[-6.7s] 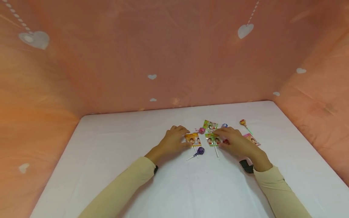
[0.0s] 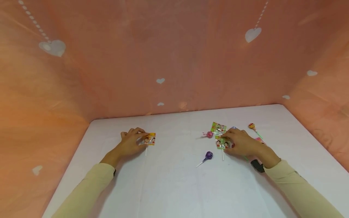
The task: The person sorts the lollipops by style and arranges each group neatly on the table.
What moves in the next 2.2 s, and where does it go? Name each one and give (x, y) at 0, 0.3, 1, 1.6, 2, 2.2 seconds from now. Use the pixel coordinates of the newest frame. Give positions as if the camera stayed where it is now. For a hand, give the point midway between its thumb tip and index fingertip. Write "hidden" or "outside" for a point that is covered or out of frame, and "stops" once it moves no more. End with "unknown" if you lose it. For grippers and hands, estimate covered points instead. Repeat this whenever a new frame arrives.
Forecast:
flat lollipop in green wrapper: (222, 143) (223, 143) (219, 139) (211, 135) (205, 135) (203, 134)
right hand: (220, 145) (221, 145) (218, 138) (209, 135) (203, 135) (200, 134)

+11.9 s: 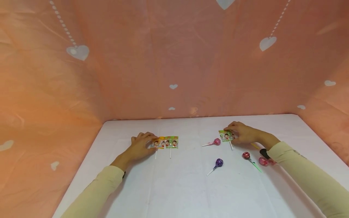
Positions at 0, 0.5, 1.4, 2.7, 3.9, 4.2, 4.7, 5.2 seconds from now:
flat lollipop in green wrapper: (227, 136) (227, 135) (230, 130) (225, 129) (209, 139) (207, 138) (204, 137) (201, 138)
right hand: (225, 137) (225, 137) (228, 132) (223, 130) (208, 139) (206, 139) (202, 138) (199, 139)

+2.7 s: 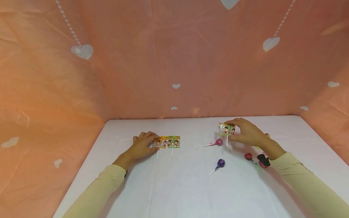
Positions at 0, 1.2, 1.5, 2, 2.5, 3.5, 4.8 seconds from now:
flat lollipop in green wrapper: (227, 130) (211, 139) (209, 139) (206, 138) (203, 138) (198, 138) (191, 140)
right hand: (225, 130) (210, 139) (208, 139) (204, 138) (201, 139) (196, 137) (189, 140)

